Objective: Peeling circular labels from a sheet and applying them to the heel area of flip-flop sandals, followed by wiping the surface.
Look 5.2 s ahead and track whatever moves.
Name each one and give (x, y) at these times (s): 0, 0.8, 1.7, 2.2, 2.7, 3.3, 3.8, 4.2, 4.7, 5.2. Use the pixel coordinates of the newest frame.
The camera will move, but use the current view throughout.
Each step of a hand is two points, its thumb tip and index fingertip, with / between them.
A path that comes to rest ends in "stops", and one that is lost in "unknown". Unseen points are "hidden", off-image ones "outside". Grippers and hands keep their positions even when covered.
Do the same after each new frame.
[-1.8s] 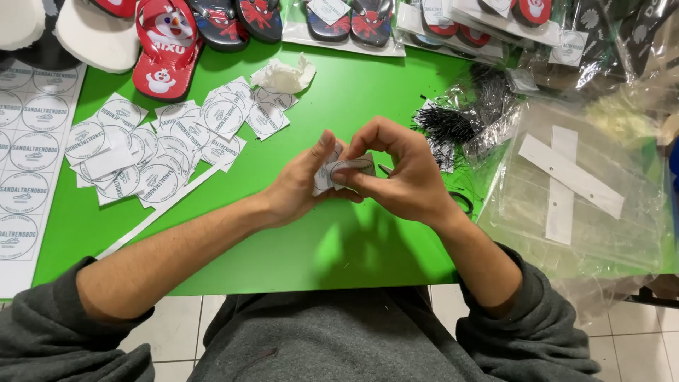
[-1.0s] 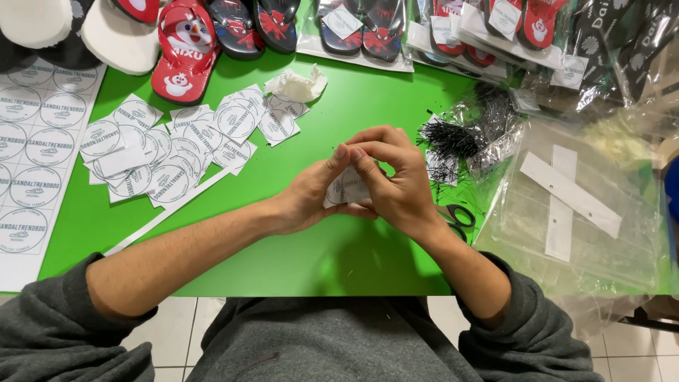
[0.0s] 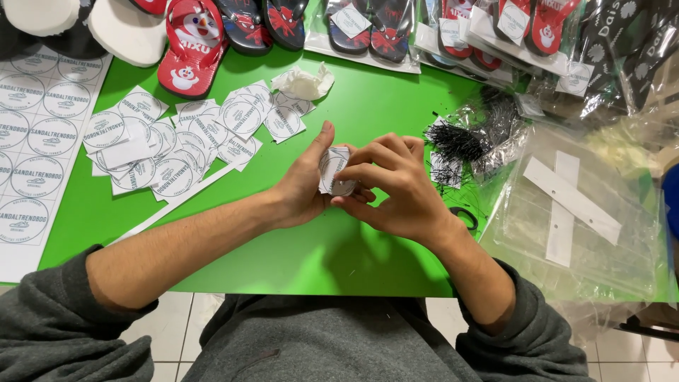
stack of printed paper labels: (336, 171) (329, 158) (324, 158) (304, 118) (295, 117) (298, 121) (309, 139) (305, 128) (310, 146) (314, 148)
crumpled white tissue: (303, 82) (303, 82) (303, 82) (303, 82) (320, 73) (343, 92) (344, 96) stops
small bunch of printed labels: (286, 117) (286, 117) (286, 117) (300, 109) (314, 101) (341, 121) (343, 148) (343, 161) (342, 164) (340, 180)
left hand: (330, 123)/(364, 163) (314, 121)/(360, 147) (324, 121)/(351, 148) (320, 108)/(307, 106) (307, 114)/(300, 109) (306, 121)/(302, 116) (313, 145)/(314, 138) (310, 137)/(312, 130) (319, 166)/(318, 138) (325, 163)/(327, 152)
right hand: (338, 191)/(339, 179) (338, 200)/(331, 152) (325, 211)/(316, 153) (326, 190)/(328, 140) (322, 198)/(319, 150) (327, 192)/(323, 144) (344, 173)/(333, 138) (351, 174)/(337, 143) (341, 187)/(333, 142) (352, 214)/(343, 149)

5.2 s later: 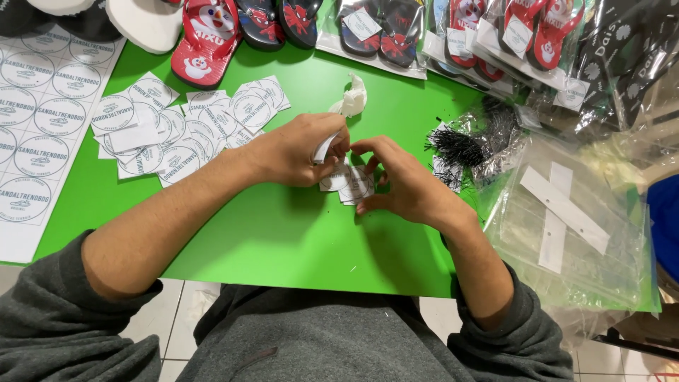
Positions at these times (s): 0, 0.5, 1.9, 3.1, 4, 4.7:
stack of printed paper labels: (324, 147) (320, 156) (323, 158) (326, 129) (344, 170) (349, 176)
small bunch of printed labels: (348, 180) (347, 181) (356, 191) (357, 193) (369, 155) hidden
left hand: (334, 162)/(336, 152) (322, 180)/(326, 151) (333, 169)/(329, 153) (353, 136)/(345, 149) (351, 126)/(388, 172) (362, 141)/(381, 177)
right hand: (358, 214)/(352, 150) (350, 206)/(357, 145) (355, 211)/(360, 170) (353, 215)/(350, 176) (356, 166)/(373, 155) (354, 175)/(351, 128)

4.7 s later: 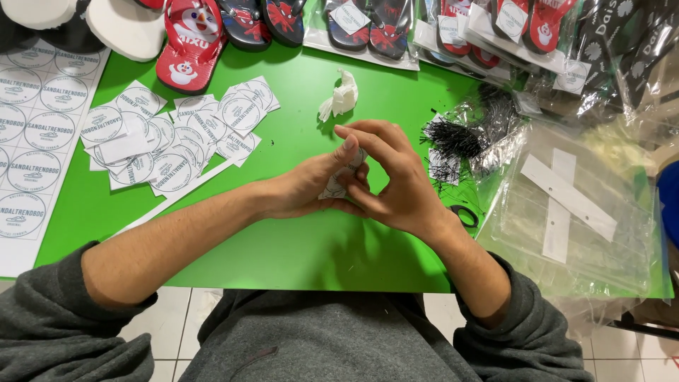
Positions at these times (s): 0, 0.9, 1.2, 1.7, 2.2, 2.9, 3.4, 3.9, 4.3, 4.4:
stack of printed paper labels: (342, 175) (339, 175) (337, 177) (340, 202) (331, 251) (333, 239) (334, 238) (334, 237) (334, 235) (336, 227)
medium pile of printed labels: (241, 117) (241, 117) (241, 117) (241, 117) (238, 113) (239, 130) (257, 147) stops
left hand: (353, 139)/(376, 174) (356, 134)/(362, 170) (356, 131)/(362, 173) (373, 201)/(369, 229) (318, 292)/(328, 278) (322, 280)/(332, 266) (330, 278)/(340, 268) (329, 277)/(338, 266) (331, 273)/(338, 264) (341, 260)/(336, 256)
right hand: (345, 174)/(338, 127) (332, 189)/(333, 141) (328, 198)/(329, 145) (361, 129)/(338, 113) (236, 115)/(262, 76) (236, 128)/(254, 79) (267, 138)/(264, 102) (273, 146)/(270, 114) (273, 149)/(269, 108) (281, 136)/(279, 83)

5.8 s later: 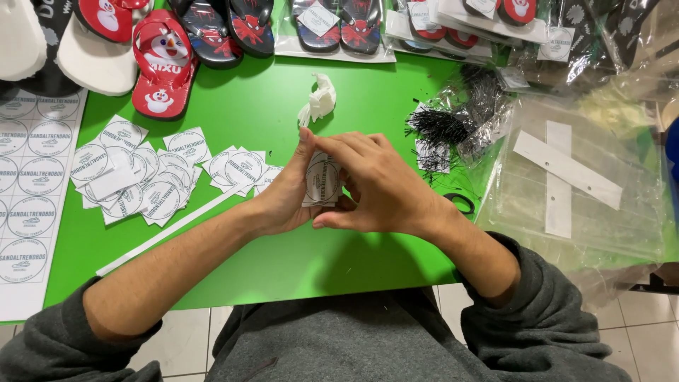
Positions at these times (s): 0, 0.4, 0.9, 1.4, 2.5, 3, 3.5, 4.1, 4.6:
stack of printed paper labels: (323, 179) (322, 180) (319, 177) (322, 179) (336, 152) (332, 160) (338, 160) (333, 165) (325, 174)
long white paper strip: (170, 229) (170, 229) (170, 229) (170, 229) hidden hidden (191, 223) (109, 258) (109, 258)
medium pile of printed labels: (242, 171) (242, 171) (242, 171) (242, 171) (242, 171) (276, 179) (290, 174) (301, 179) (309, 177)
left hand: (302, 121)/(355, 172) (299, 125)/(352, 169) (305, 132)/(358, 151) (314, 138)/(355, 140) (304, 135)/(271, 135) (304, 188)/(255, 168) (299, 175)/(265, 146) (311, 197)/(299, 154) (300, 198)/(295, 163)
right hand: (313, 225)/(309, 137) (322, 204)/(310, 150) (318, 193)/(309, 150) (321, 190)/(310, 154) (335, 173)/(342, 109) (328, 182)/(337, 145) (331, 182)/(344, 153) (327, 183)/(339, 157) (321, 193)/(324, 166)

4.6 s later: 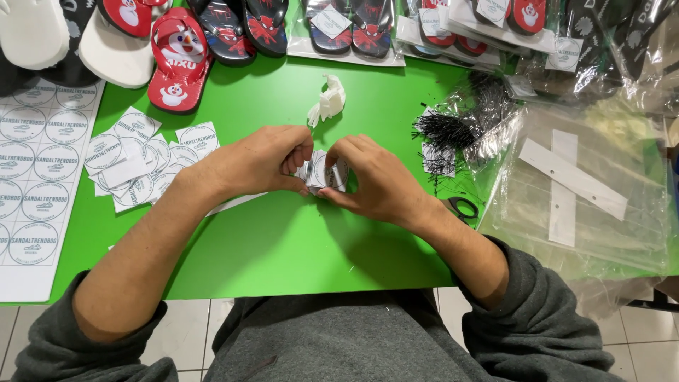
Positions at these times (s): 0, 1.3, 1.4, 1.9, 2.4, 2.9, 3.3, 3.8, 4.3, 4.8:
stack of printed paper labels: (331, 172) (333, 182) (334, 182) (335, 186) (336, 189) (344, 155) (345, 161) stops
left hand: (305, 196)/(302, 161) (318, 203)/(315, 160) (318, 202)/(315, 160) (317, 207)/(314, 163) (316, 204)/(314, 164) (323, 182)/(320, 154) (320, 175)/(318, 155) (323, 169)/(355, 142) (326, 162)/(346, 148) (321, 166)/(349, 151)
right hand: (326, 190)/(330, 164) (324, 200)/(318, 161) (323, 201)/(317, 162) (326, 207)/(319, 177) (326, 206)/(323, 170) (322, 172)/(326, 147) (329, 170)/(330, 153) (336, 179)/(339, 156) (338, 175)/(344, 159) (338, 172)/(346, 159)

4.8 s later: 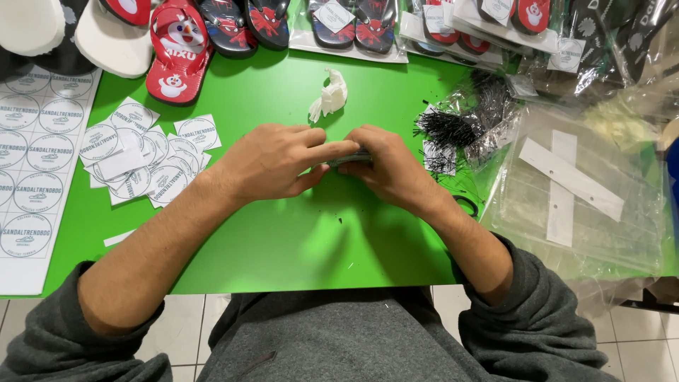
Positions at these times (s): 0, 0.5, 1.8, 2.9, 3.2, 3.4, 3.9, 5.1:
crumpled white tissue: (331, 95) (331, 95) (331, 95) (331, 95) (331, 95) (331, 95) (343, 95) (349, 92)
large pile of printed labels: (144, 153) (144, 153) (144, 153) (164, 158) (197, 155) (243, 147) (301, 144) (318, 166)
left hand: (324, 163)/(352, 148) (323, 165)/(341, 146) (323, 168)/(330, 153) (214, 154)/(151, 126) (244, 154)/(205, 126) (274, 156)/(252, 126) (305, 153)/(306, 124) (312, 203)/(311, 155)
right hand: (340, 169)/(348, 156) (340, 171)/(347, 155) (335, 171)/(340, 159) (333, 168)/(337, 160) (333, 170)/(337, 157) (333, 169)/(336, 157) (343, 165)/(346, 153) (338, 159)/(340, 137)

